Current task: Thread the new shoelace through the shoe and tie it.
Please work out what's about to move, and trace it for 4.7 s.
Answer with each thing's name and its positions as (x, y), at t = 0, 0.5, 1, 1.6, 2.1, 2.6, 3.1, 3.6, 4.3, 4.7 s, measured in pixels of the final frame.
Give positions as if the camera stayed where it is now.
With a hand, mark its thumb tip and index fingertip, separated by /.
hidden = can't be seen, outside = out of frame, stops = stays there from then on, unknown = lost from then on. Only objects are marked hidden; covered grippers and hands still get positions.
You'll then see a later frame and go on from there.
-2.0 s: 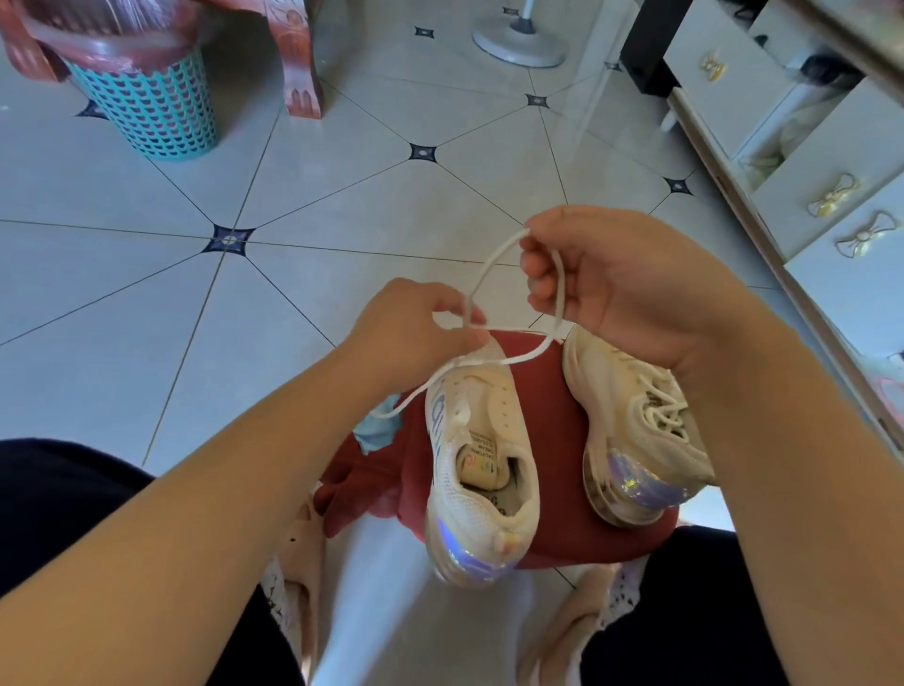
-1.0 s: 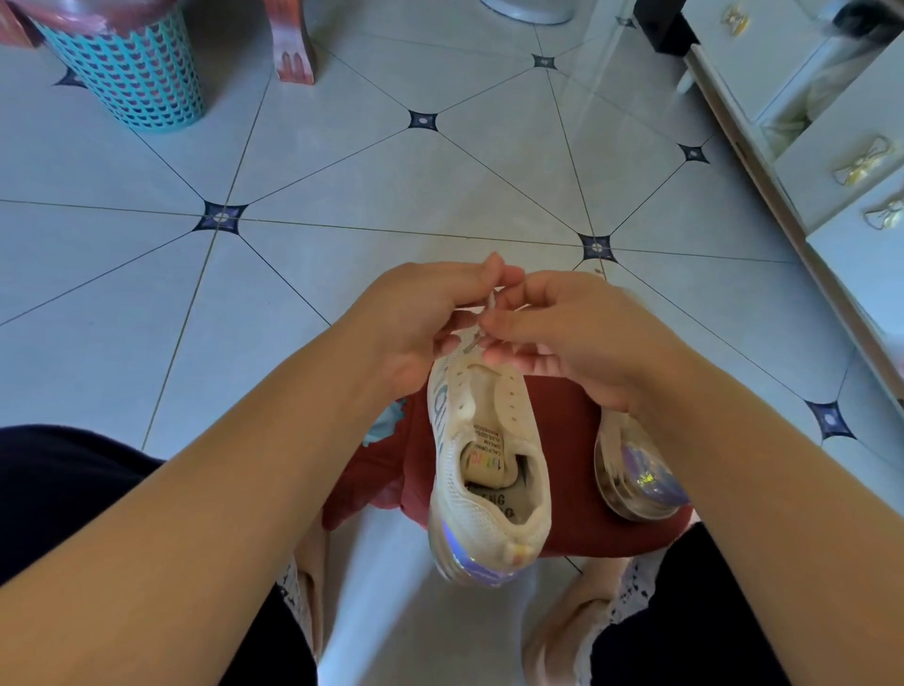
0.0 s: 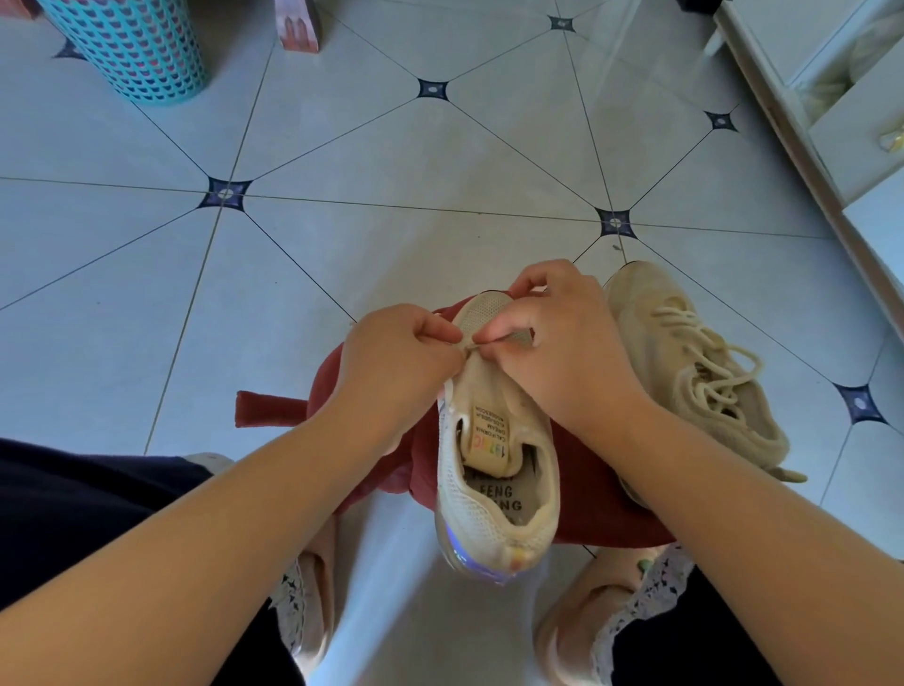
white shoelace: (470, 344) (469, 351) (464, 353) (462, 345) (425, 318) (460, 348) (412, 302) (455, 336) (455, 329) (451, 337)
left hand: (457, 353)/(467, 337) (461, 352)/(459, 335) (450, 350)/(456, 338) (453, 353)/(458, 335) (378, 265)/(382, 247) (476, 347)/(454, 340) (410, 216)/(412, 221) (450, 312)/(444, 320) (460, 327)/(444, 335) (432, 329)/(417, 338)
right hand: (483, 335)/(475, 333) (482, 346)/(474, 356) (468, 354)/(467, 355) (465, 352)/(443, 320) (457, 346)/(446, 349) (475, 344)/(457, 346) (469, 358)/(452, 343) (467, 356)/(453, 343) (463, 356)/(448, 342) (502, 334)/(478, 297)

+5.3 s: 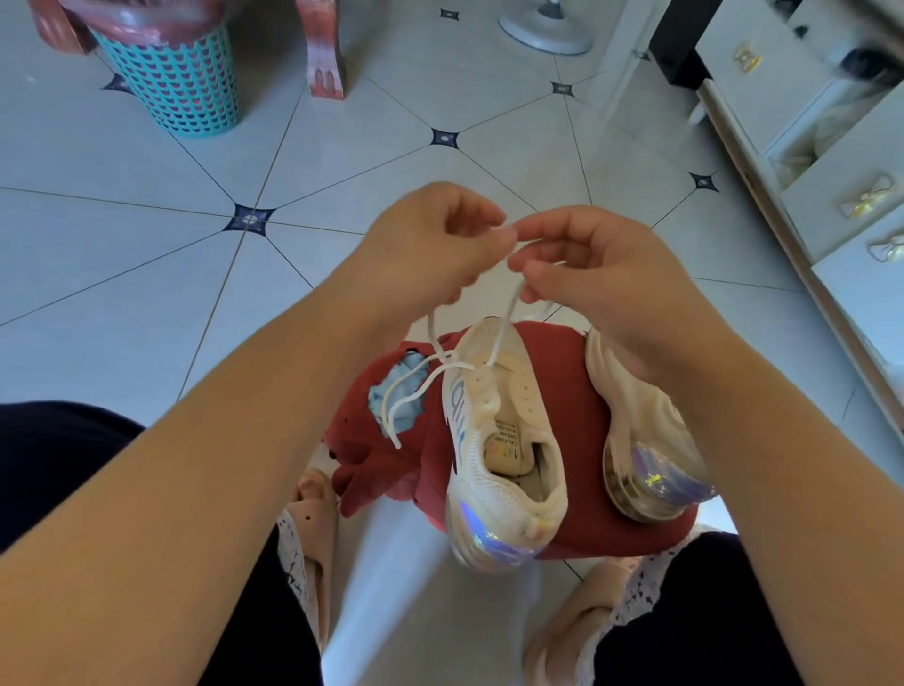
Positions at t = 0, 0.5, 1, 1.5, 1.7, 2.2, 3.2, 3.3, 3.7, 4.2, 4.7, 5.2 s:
white shoelace: (445, 351) (463, 296) (453, 280) (455, 289) (465, 355) (500, 326) (513, 365) (513, 365) (457, 318) (453, 322) (436, 332) (416, 345)
left hand: (511, 233)/(512, 226) (445, 259)/(448, 266) (408, 250)/(411, 258) (416, 270)/(416, 289) (500, 318)/(495, 278) (520, 344)/(511, 314) (509, 350)/(517, 349) (509, 351)/(515, 343) (515, 355)/(516, 362) (515, 359)/(518, 368) (510, 360)/(521, 367) (517, 366)/(522, 377)
right hand: (517, 269)/(507, 235) (605, 278)/(579, 272) (585, 283)/(568, 288) (577, 302)/(564, 306) (536, 316)/(517, 314) (518, 328)/(500, 327) (526, 369)/(517, 381) (525, 373)/(515, 373) (534, 383)/(521, 375) (534, 376)/(522, 373) (528, 377)/(510, 371) (520, 385)/(518, 374)

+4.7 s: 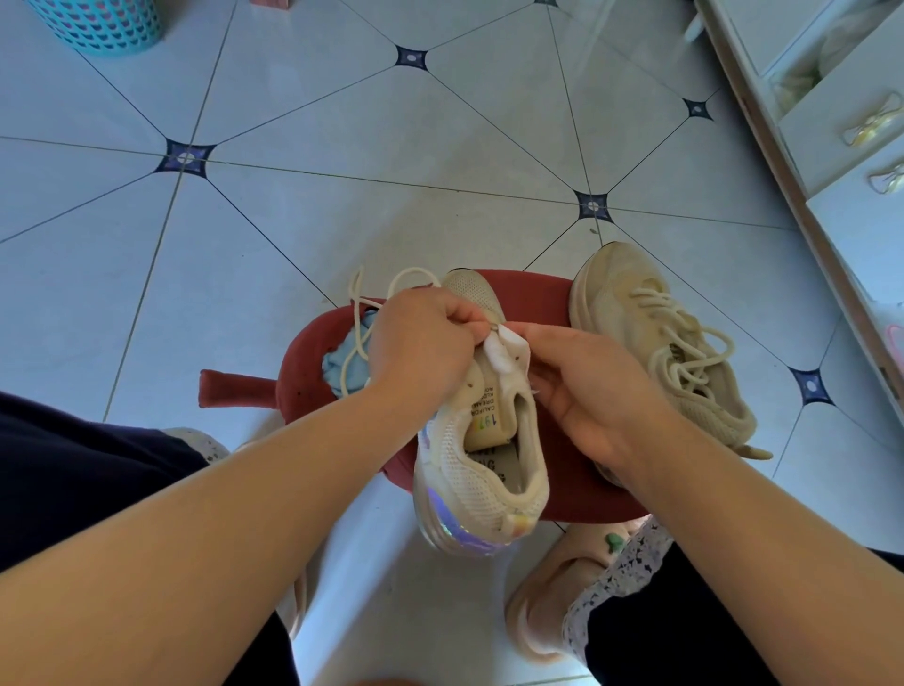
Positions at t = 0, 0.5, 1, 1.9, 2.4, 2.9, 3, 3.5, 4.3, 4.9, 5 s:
white shoelace: (395, 286) (372, 302) (373, 302) (377, 301) (377, 300) (514, 324) (518, 323) (573, 284) (545, 294) (517, 299) (508, 310)
left hand: (484, 315)/(496, 324) (492, 323)/(497, 335) (491, 326)/(498, 338) (494, 329)/(499, 336) (490, 290)/(499, 289) (523, 327)/(523, 312) (528, 324)/(523, 307) (511, 323)/(506, 317) (508, 327)/(506, 322) (505, 336)/(492, 303) (513, 333)/(494, 300)
right hand: (505, 335)/(484, 329) (495, 344)/(493, 331) (492, 348)/(488, 334) (487, 344)/(488, 337) (497, 344)/(499, 335) (528, 331)/(522, 320) (527, 322)/(522, 316) (696, 219)/(720, 187) (587, 234)/(603, 278) (522, 305)/(527, 292) (497, 329)/(502, 322)

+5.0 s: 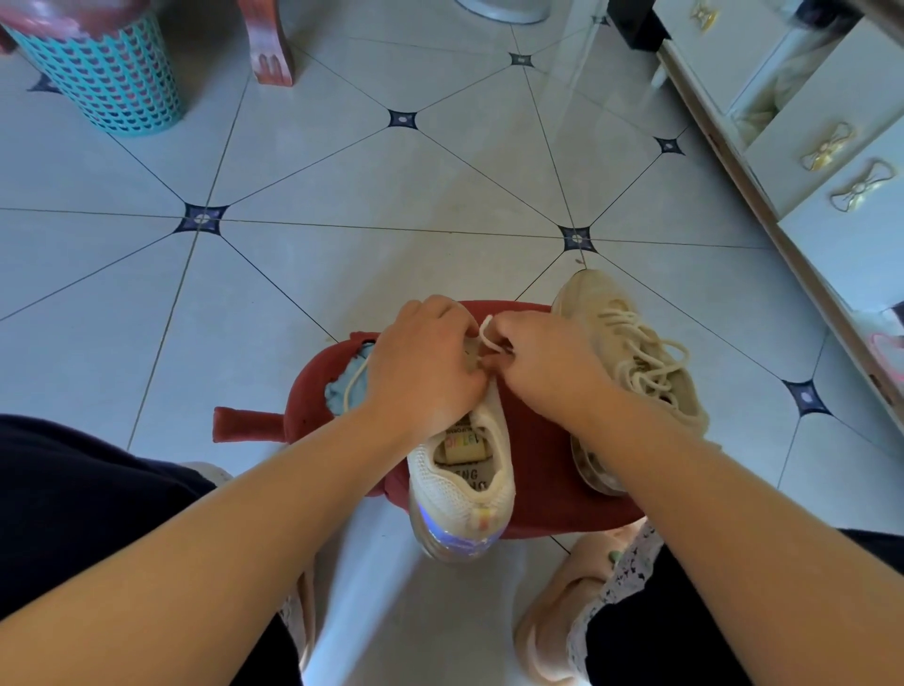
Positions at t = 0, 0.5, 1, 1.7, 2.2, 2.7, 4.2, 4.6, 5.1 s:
white shoelace: (487, 334) (529, 308) (482, 340) (454, 346) (453, 337) (423, 339) (435, 356) (432, 358) (432, 363)
left hand: (492, 353)/(474, 325) (486, 356)/(471, 321) (490, 355)/(475, 332) (392, 302)/(401, 271) (457, 363)/(422, 328) (399, 305)/(401, 319) (415, 363)/(413, 369) (419, 364)/(422, 362) (408, 354)/(425, 351)
right hand: (479, 351)/(483, 345) (635, 232)/(620, 236) (474, 344)/(487, 341) (525, 306)/(524, 299) (483, 339)/(498, 347) (494, 341)/(508, 350) (444, 346)/(439, 346) (437, 357)/(433, 360) (438, 352)/(441, 367)

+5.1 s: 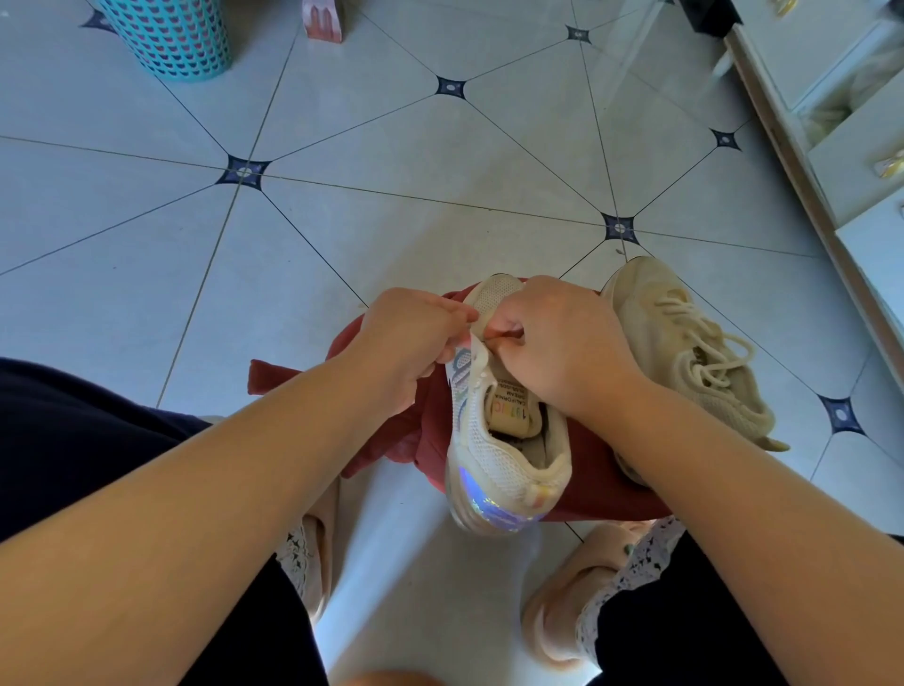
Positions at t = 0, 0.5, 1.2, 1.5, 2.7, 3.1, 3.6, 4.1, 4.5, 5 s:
white shoelace: (484, 335) (485, 327) (463, 319) (464, 336) (449, 326) (468, 335) (445, 323) (439, 338) (447, 387) (436, 408)
left hand: (462, 324)/(480, 322) (486, 336)/(478, 324) (445, 251)/(456, 241) (475, 309)/(466, 328) (467, 236)/(472, 249) (487, 364)/(461, 318) (492, 268)/(500, 267) (472, 276)/(501, 242) (536, 222)/(549, 266) (523, 314)/(524, 315)
right hand: (493, 324)/(492, 340) (486, 335)/(495, 320) (477, 346)/(473, 324) (482, 344)/(477, 322) (484, 349)/(483, 328) (491, 351)/(487, 326) (487, 352)/(491, 325) (507, 341)/(526, 299) (511, 306)/(516, 287) (522, 312)/(535, 314)

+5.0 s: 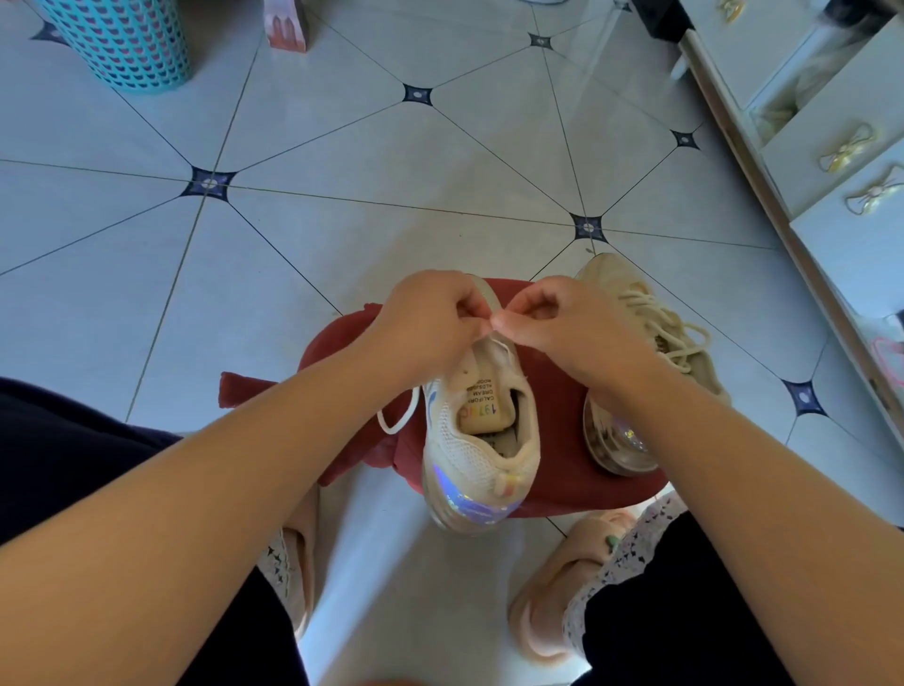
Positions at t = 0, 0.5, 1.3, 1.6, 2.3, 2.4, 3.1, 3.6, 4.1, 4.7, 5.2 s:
white shoelace: (407, 410) (391, 334) (398, 314) (394, 323) (376, 352) stops
left hand: (488, 313)/(490, 314) (487, 309)/(491, 329) (487, 330)/(478, 342) (495, 323)/(483, 339) (491, 329)/(490, 346) (494, 326)/(494, 345) (492, 328)/(491, 348) (493, 332)/(495, 344) (488, 327)/(490, 339) (487, 317)/(496, 336) (498, 319)/(504, 336)
right hand: (487, 311)/(500, 312) (511, 341)/(510, 358) (515, 347)/(504, 353) (519, 331)/(502, 338) (509, 354)/(502, 346) (507, 356)/(503, 346) (503, 359)/(485, 343) (503, 349)/(494, 345) (507, 349)/(499, 342) (503, 353)/(500, 345) (497, 354)/(498, 346)

